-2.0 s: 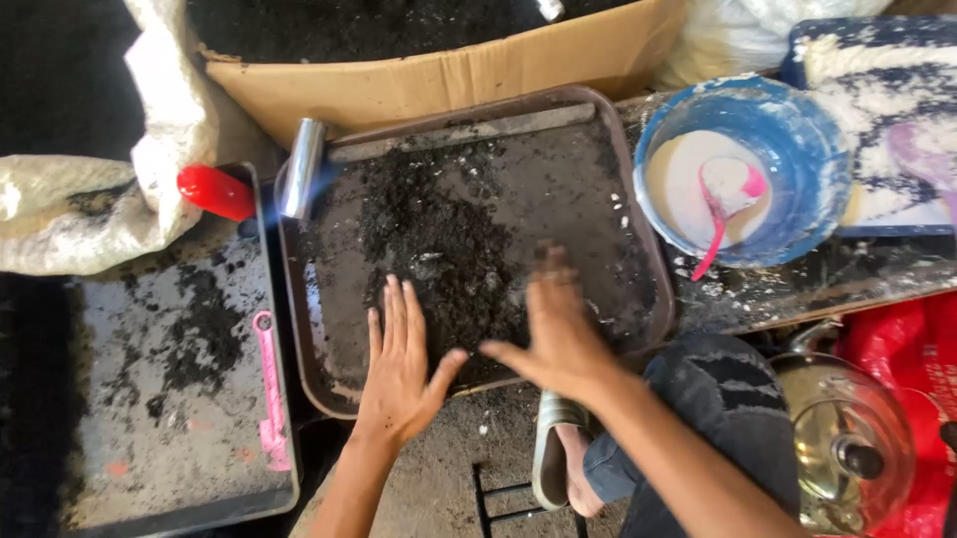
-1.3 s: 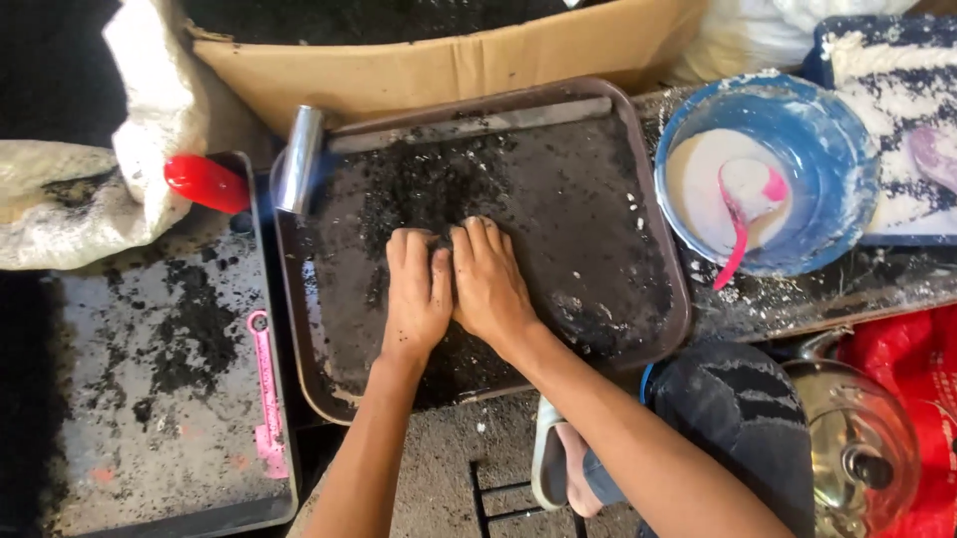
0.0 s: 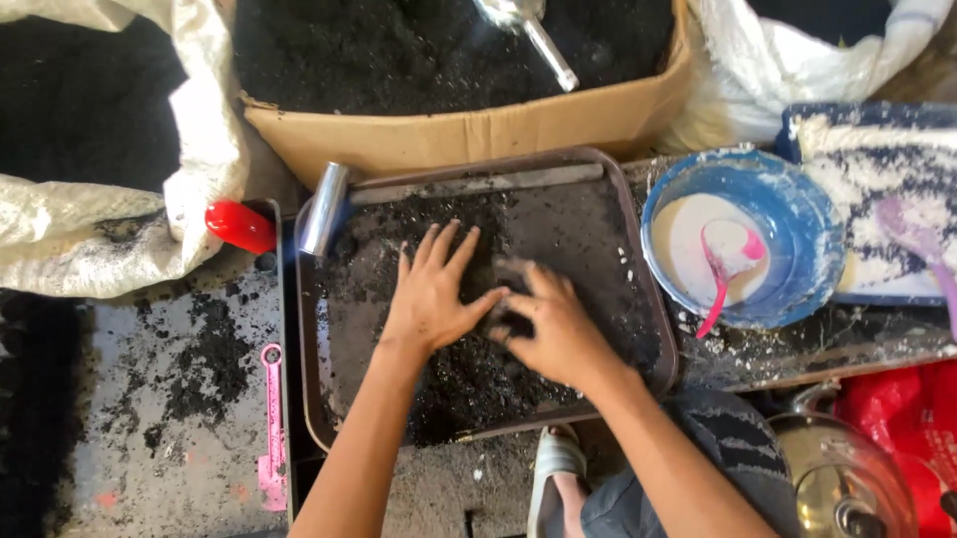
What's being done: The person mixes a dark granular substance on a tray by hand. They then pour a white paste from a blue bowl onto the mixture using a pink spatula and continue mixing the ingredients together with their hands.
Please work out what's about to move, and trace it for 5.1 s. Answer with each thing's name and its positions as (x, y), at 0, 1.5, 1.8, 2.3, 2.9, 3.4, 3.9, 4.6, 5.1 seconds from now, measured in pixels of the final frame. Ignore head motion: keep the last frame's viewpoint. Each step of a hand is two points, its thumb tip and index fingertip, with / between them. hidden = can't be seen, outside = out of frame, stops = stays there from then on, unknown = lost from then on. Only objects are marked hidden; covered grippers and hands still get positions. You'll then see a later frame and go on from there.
pile of dark granular mixture: (456, 306) (474, 289) (477, 290) (462, 298) (485, 295) (480, 297) (483, 304) (458, 297) (474, 306)
left hand: (508, 298)/(479, 232) (466, 347)/(453, 313) (471, 306)/(457, 307) (492, 346)/(449, 278) (496, 295)/(475, 250) (486, 315)/(480, 310) (480, 322)/(475, 274) (469, 342)/(455, 290) (467, 341)/(455, 292)
right hand: (494, 345)/(502, 307) (525, 282)/(536, 250) (513, 292)/(522, 258) (487, 308)/(493, 266) (501, 282)/(503, 255) (506, 277)/(508, 254) (500, 308)/(483, 277) (474, 287)/(480, 284) (515, 342)/(507, 316)

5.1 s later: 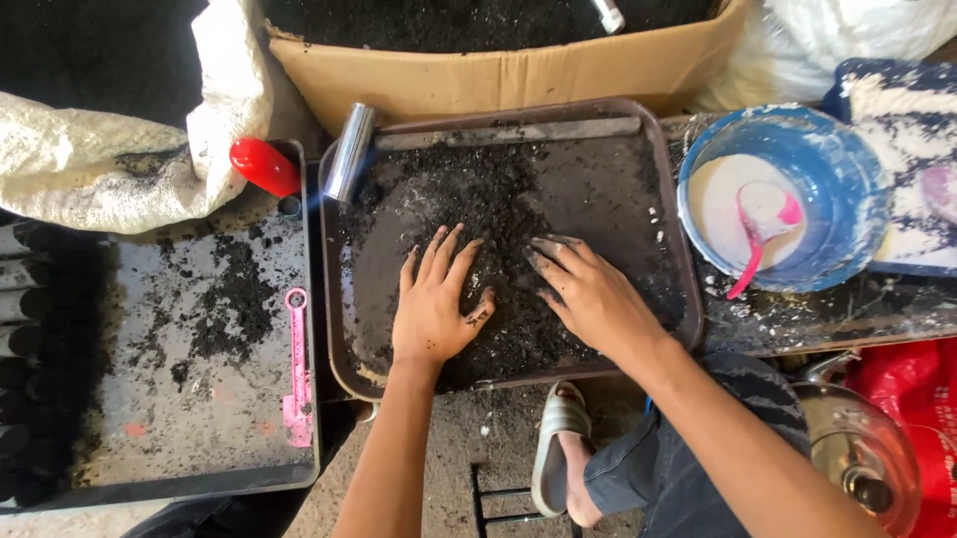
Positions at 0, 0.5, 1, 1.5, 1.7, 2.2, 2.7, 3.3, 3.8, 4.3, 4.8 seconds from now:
pile of dark granular mixture: (501, 254) (497, 254) (499, 253) (498, 253) (496, 253) (496, 257) (488, 261) (477, 255) (472, 263) (488, 262) (496, 262)
left hand: (492, 289)/(481, 240) (492, 289)/(481, 240) (490, 289)/(481, 239) (491, 289)/(482, 240) (489, 288)/(479, 241) (482, 295)/(462, 261) (461, 265)/(450, 279) (468, 276)/(462, 250) (442, 259)/(443, 266) (466, 272)/(448, 247) (462, 269)/(452, 265)
right hand: (541, 291)/(534, 266) (522, 247)/(525, 246) (542, 296)/(548, 263) (522, 306)/(516, 297) (509, 280)/(508, 275) (528, 265)/(530, 234) (517, 268)/(516, 241) (476, 273)/(465, 257) (492, 250)/(490, 241) (518, 248)/(507, 222) (522, 251)/(509, 220)

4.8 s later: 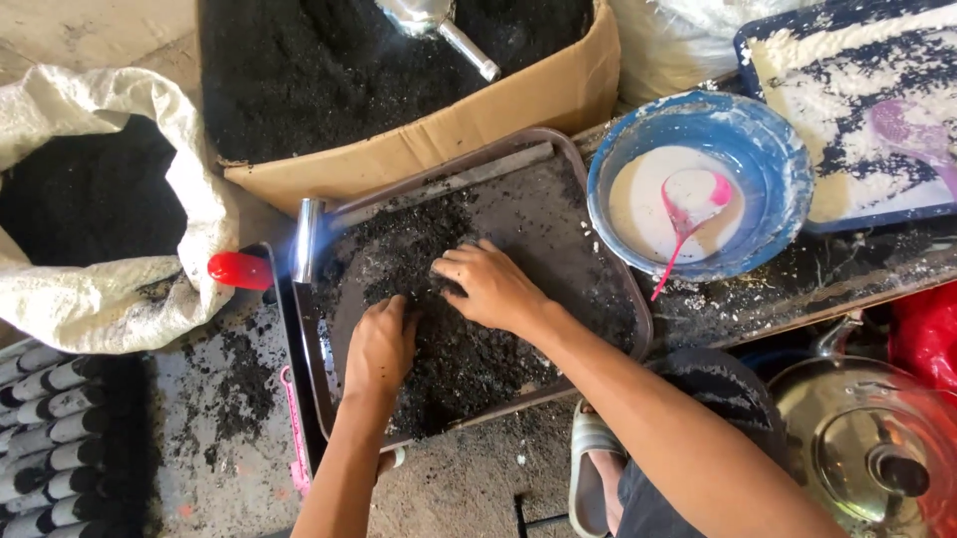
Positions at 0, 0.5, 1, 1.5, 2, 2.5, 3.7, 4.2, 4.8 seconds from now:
left hand: (415, 318)/(406, 315) (406, 331)/(390, 297) (437, 413)/(394, 324) (427, 345)/(447, 300) (490, 404)/(439, 307) (489, 339)/(415, 286) (460, 336)/(453, 304) (450, 319)/(446, 311) (425, 313)/(427, 330)
right hand: (447, 294)/(431, 269) (441, 294)/(430, 273) (431, 287)/(422, 260) (444, 272)/(426, 258) (439, 272)/(430, 249) (438, 267)/(442, 238) (521, 343)/(527, 294) (509, 334)/(506, 303) (479, 287)/(500, 258)

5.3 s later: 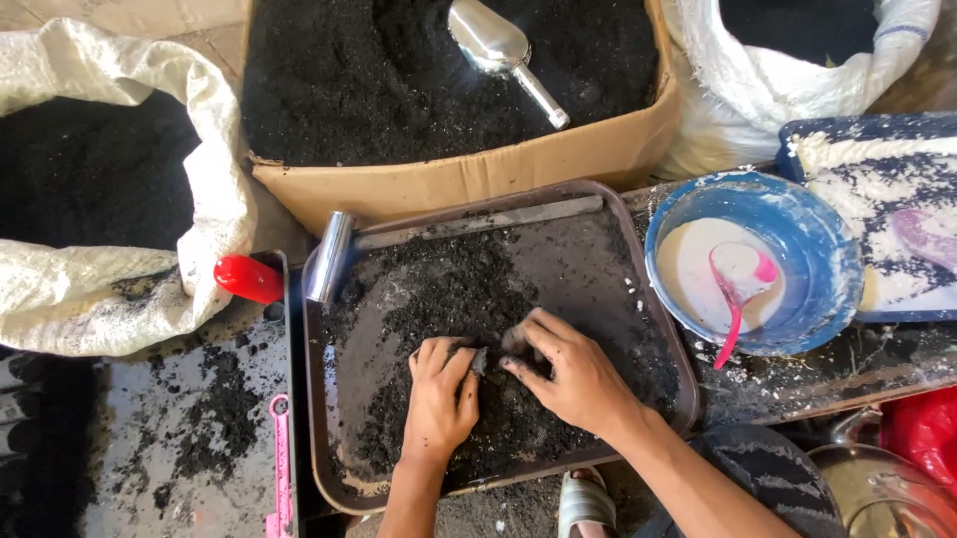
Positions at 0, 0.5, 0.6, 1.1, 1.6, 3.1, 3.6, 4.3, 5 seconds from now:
pile of dark granular mixture: (476, 341) (472, 339) (470, 335) (476, 332) (478, 336) (467, 348) (458, 351) (462, 352) (438, 352)
left hand: (469, 368)/(479, 360) (493, 368)/(476, 345) (496, 376)/(472, 342) (559, 365)/(530, 313) (538, 333)/(525, 328) (436, 374)/(419, 346) (437, 374)/(418, 347) (434, 375)/(416, 347) (413, 381)/(400, 343)
right hand: (507, 367)/(514, 340) (508, 352)/(517, 361) (499, 346)/(509, 355) (568, 296)/(563, 283) (576, 344)/(568, 314) (508, 342)/(512, 356) (504, 354)/(496, 345) (499, 344)/(495, 297) (445, 424)/(439, 334)

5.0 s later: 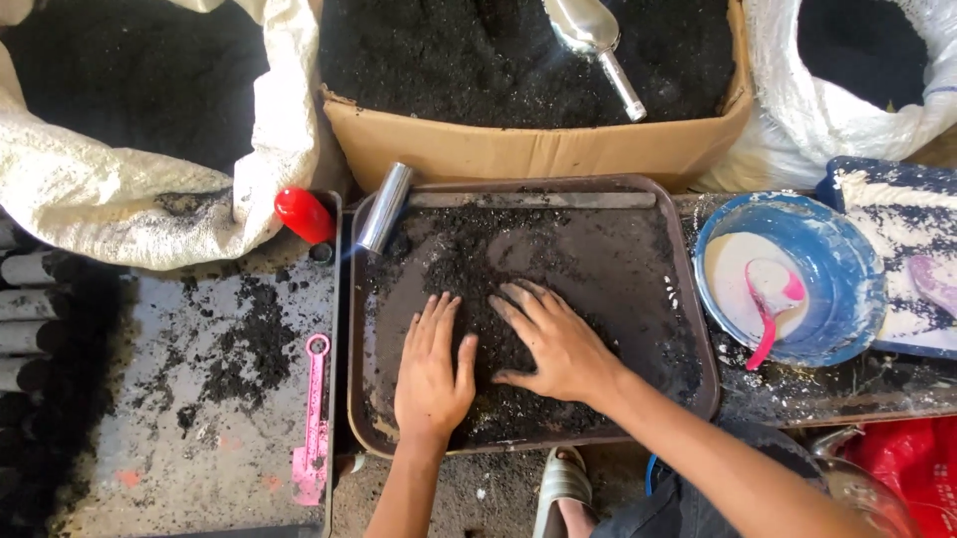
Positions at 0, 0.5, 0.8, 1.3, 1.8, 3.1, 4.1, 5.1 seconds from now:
pile of dark granular mixture: (490, 314) (494, 315) (495, 318) (497, 309) (491, 315) (489, 310) (495, 307) (521, 319)
right hand: (489, 383)/(493, 297) (490, 326)/(499, 313) (486, 280)/(498, 263) (515, 378)/(516, 323) (491, 321)/(503, 317) (498, 417)/(501, 321) (482, 286)/(491, 278) (591, 303)/(595, 277)

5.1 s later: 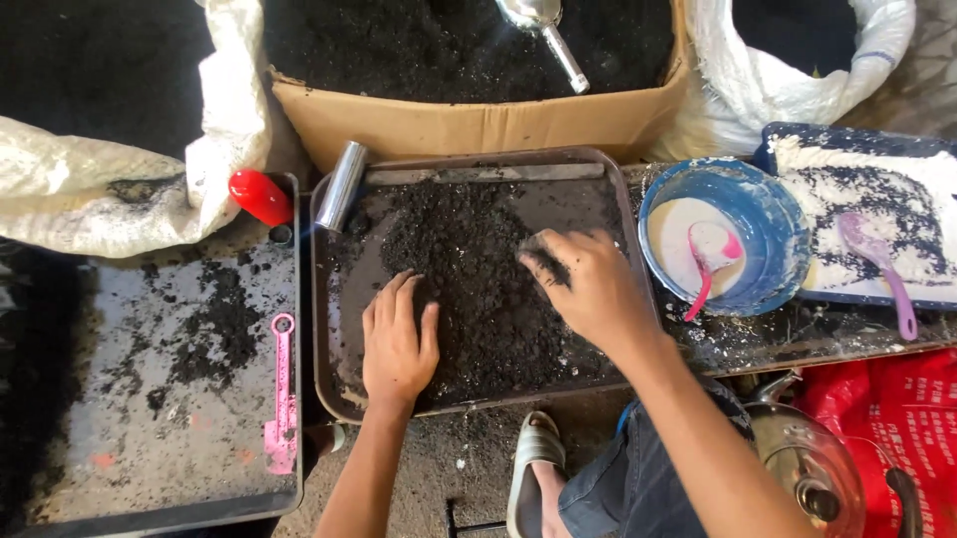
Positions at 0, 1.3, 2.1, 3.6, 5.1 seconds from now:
blue plastic bowl: (724, 236) (731, 241) (436, 236) (344, 262) (330, 276)
pink plastic spoon: (707, 265) (713, 269) (443, 267) (438, 208) (382, 221)
pile of dark granular mixture: (471, 284) (446, 289) (471, 359) stops
left hand: (433, 304)/(420, 281) (656, 228)/(636, 231) (345, 265)/(325, 258) (307, 285)/(296, 240) (288, 288)/(288, 234)
right hand: (530, 262)/(535, 240) (499, 292)/(507, 260) (498, 327)/(485, 329) (461, 249)/(480, 213) (435, 238)/(419, 219)

